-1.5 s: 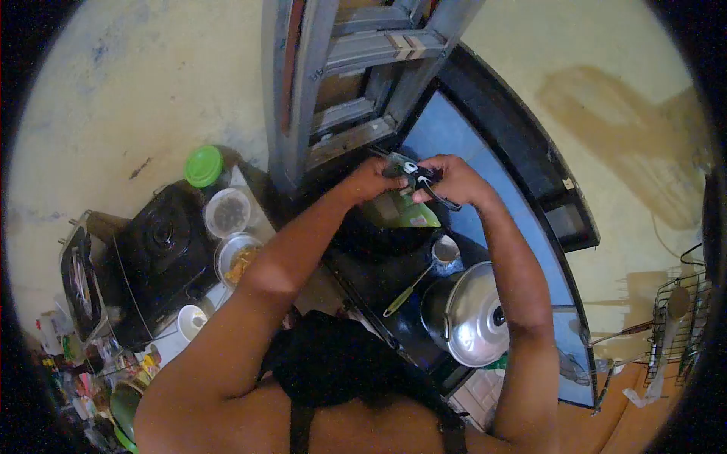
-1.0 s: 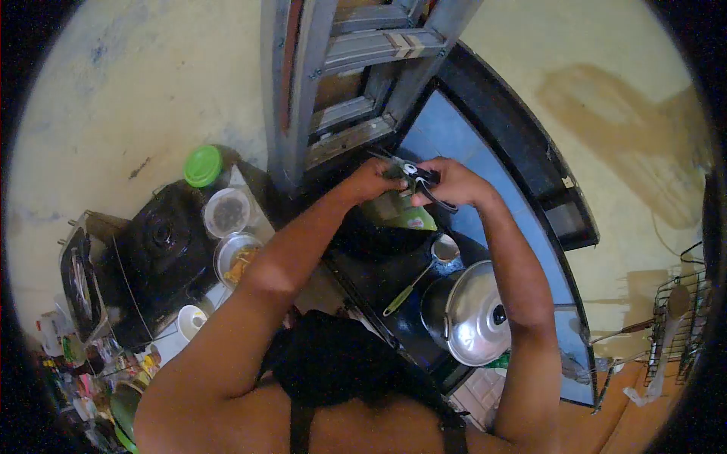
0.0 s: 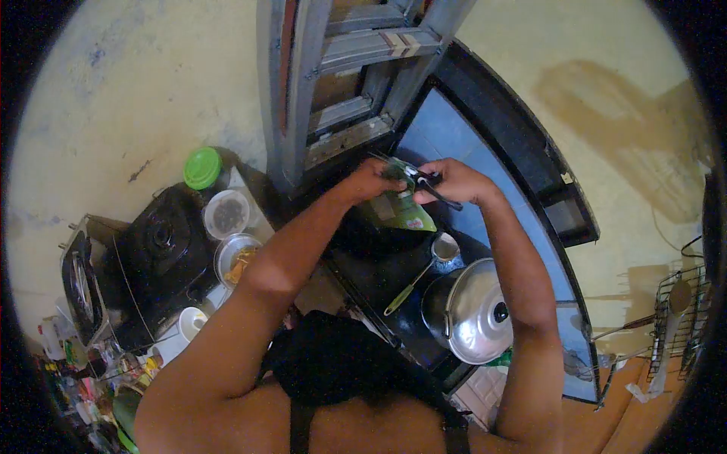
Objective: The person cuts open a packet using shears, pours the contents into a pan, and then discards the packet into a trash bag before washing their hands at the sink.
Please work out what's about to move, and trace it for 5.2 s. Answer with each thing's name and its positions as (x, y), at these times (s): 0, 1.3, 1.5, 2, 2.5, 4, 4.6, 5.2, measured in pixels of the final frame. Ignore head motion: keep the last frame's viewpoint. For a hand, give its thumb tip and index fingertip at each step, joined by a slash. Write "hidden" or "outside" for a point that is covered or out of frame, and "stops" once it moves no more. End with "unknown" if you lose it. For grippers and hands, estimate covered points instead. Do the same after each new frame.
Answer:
green plastic packet: (399, 204) (400, 204) (399, 208) (398, 208) (398, 209) (397, 198) (392, 187) (398, 186)
black and white kitchen shears: (416, 176) (415, 177) (411, 176) (412, 178) (414, 176) (486, 230) (390, 286) (387, 283)
left hand: (404, 185)/(408, 176) (404, 188)/(405, 177) (404, 189)/(407, 178) (403, 189)/(406, 178) (405, 189)/(408, 176) (398, 180)/(397, 174) (387, 163)/(385, 160) (393, 163)/(390, 159)
right hand: (419, 201)/(419, 183) (416, 201)/(418, 181) (414, 202)/(417, 183) (413, 199)/(415, 187) (417, 201)/(419, 184) (481, 262)/(505, 236) (397, 296)/(399, 288) (396, 293)/(398, 288)

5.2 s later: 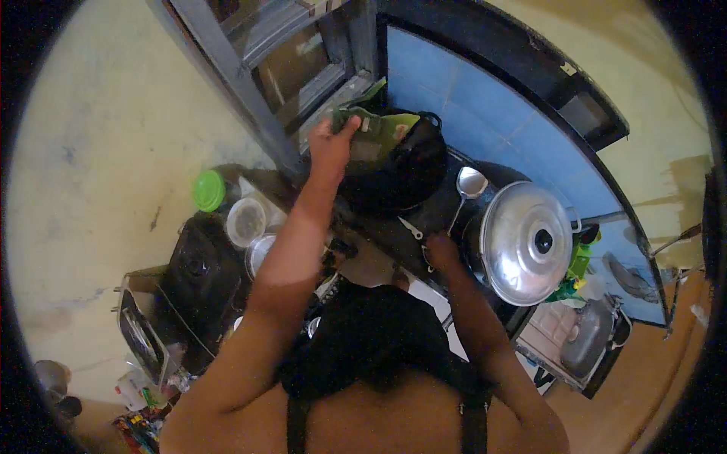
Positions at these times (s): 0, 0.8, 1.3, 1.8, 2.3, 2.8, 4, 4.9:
green plastic packet: (375, 136) (366, 147) (352, 147) (354, 149) (359, 154) (365, 169) (368, 175) (366, 176)
thin green plastic strip: (371, 92) (355, 104) (341, 106) (348, 106) (352, 112) (369, 122) hidden hidden
left hand: (358, 115)/(355, 112) (346, 131)/(346, 128) (333, 129)/(331, 128) (337, 130)/(336, 128) (340, 135)/(341, 132) (356, 141)/(356, 141) (366, 146)/(360, 152) (367, 142)/(356, 145)
right hand: (430, 245)/(431, 240) (414, 183)/(408, 177) (416, 185)/(413, 185) (422, 202)/(416, 204) (390, 194)/(401, 179) (376, 180)/(364, 178) (372, 189)/(351, 194) (369, 188)/(346, 198)

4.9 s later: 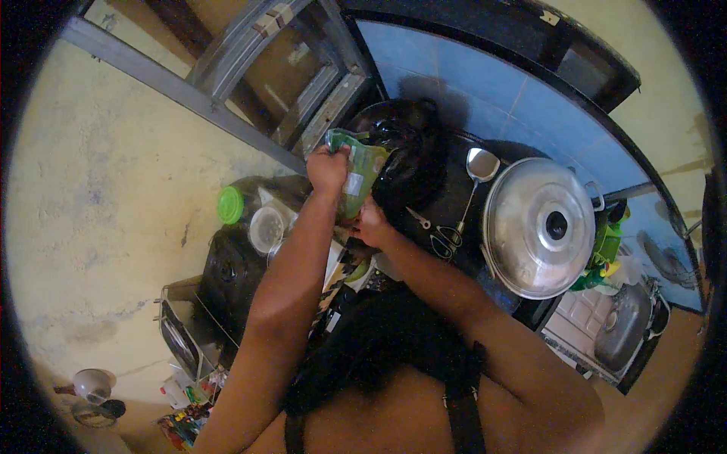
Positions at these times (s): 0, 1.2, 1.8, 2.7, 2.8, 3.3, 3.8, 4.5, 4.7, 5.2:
green plastic packet: (357, 176) (353, 172) (351, 169) (345, 163) (346, 163) (344, 153) (347, 151) (308, 141) (311, 138) (325, 126)
thin green plastic strip: hidden hidden hidden hidden hidden hidden hidden (382, 114) (380, 120) (390, 130)
left hand: (347, 143)/(340, 148) (350, 138)/(335, 138) (351, 132)/(335, 130) (361, 129)/(347, 121) (361, 131)/(347, 124) (363, 128)/(352, 120) (361, 126)/(352, 119) (352, 123)/(349, 122) (356, 124)/(354, 123) (375, 127)/(373, 129)
right hand: (364, 186)/(343, 199) (354, 188)/(330, 199) (348, 185)/(320, 193) (341, 180)/(310, 188) (342, 180)/(311, 188) (332, 177)/(306, 186) (376, 121)/(381, 104) (394, 115)/(398, 115) (393, 119)/(400, 121) (392, 135)/(405, 135)

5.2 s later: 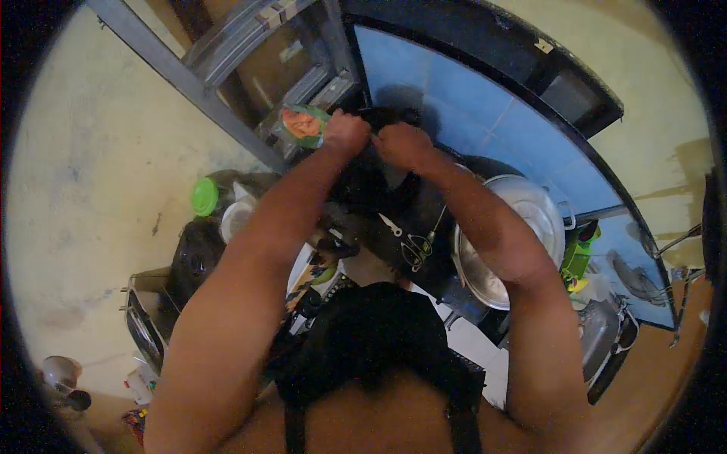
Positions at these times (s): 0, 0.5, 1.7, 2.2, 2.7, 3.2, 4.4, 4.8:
green plastic packet: (310, 126) (310, 133) (310, 127) (313, 119) (311, 111) (308, 128) (362, 180) (363, 186)
thin green plastic strip: (374, 136) hidden (388, 150) (448, 167) hidden hidden hidden hidden
left hand: (360, 132)/(357, 133) (354, 144)/(349, 141) (360, 139)/(358, 136) (362, 136)/(362, 128) (362, 131)/(359, 125) (360, 124)/(357, 121) (354, 192)/(357, 183) (359, 196)/(360, 193)
right hand: (376, 141)/(389, 142) (361, 160)/(366, 168) (398, 150)/(400, 148) (447, 178)/(451, 177) (548, 356)/(545, 352) (433, 316)/(431, 308) (385, 201)/(401, 190) (395, 201)/(394, 197)

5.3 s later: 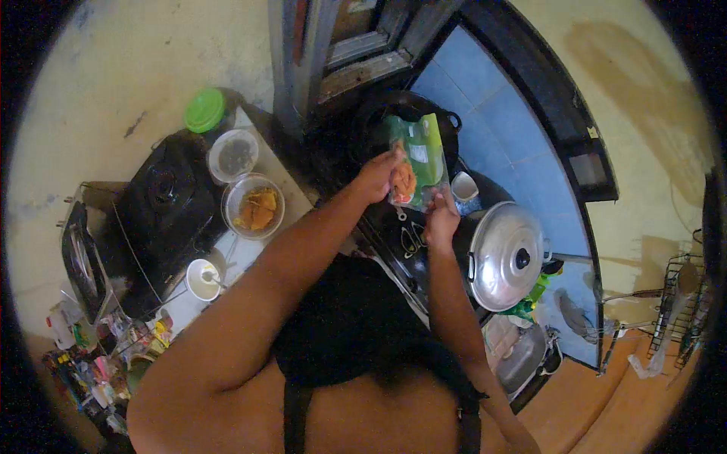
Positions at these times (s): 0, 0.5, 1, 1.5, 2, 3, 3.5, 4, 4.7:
left hand: (398, 148)/(409, 159) (399, 151)/(403, 152) (423, 171)/(427, 168) (422, 164)/(430, 172) (420, 158)/(422, 157) (406, 179)/(420, 185) (407, 195)/(414, 197) (406, 212)/(408, 213) (406, 178)/(409, 195)
right hand: (438, 191)/(443, 181) (419, 191)/(429, 172) (429, 185)/(438, 174) (441, 192)/(451, 173) (410, 198)/(415, 181) (418, 159)/(412, 161) (411, 167)/(401, 167) (412, 162)/(410, 163) (414, 166)/(400, 169)

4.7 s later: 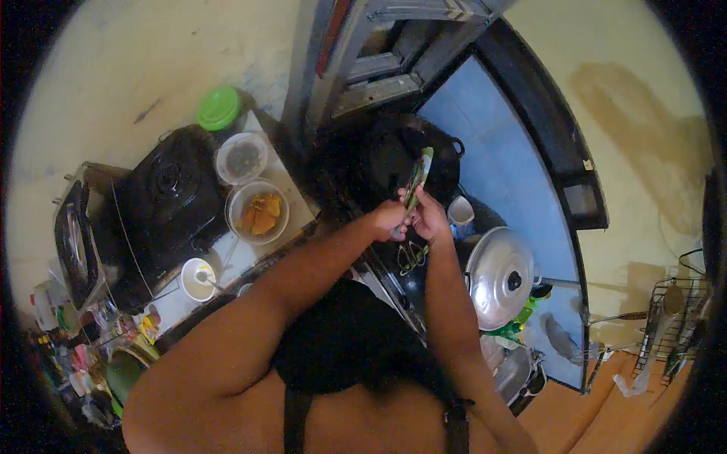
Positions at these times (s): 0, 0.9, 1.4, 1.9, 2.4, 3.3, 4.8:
green plastic packet: (417, 184) (415, 186) (416, 187) (412, 185) (416, 198) (427, 198) (412, 188)
left hand: (411, 198)/(413, 214) (411, 208)/(415, 217) (411, 215)/(415, 221) (411, 217)/(413, 215) (416, 228)/(416, 228) (420, 230)/(419, 239) (409, 227)/(409, 225)
right hand: (420, 187)/(406, 188) (413, 172)/(410, 178) (417, 176)/(410, 185) (407, 195)/(401, 199) (415, 177)/(408, 184) (429, 164)/(435, 165) (409, 194)/(398, 198)

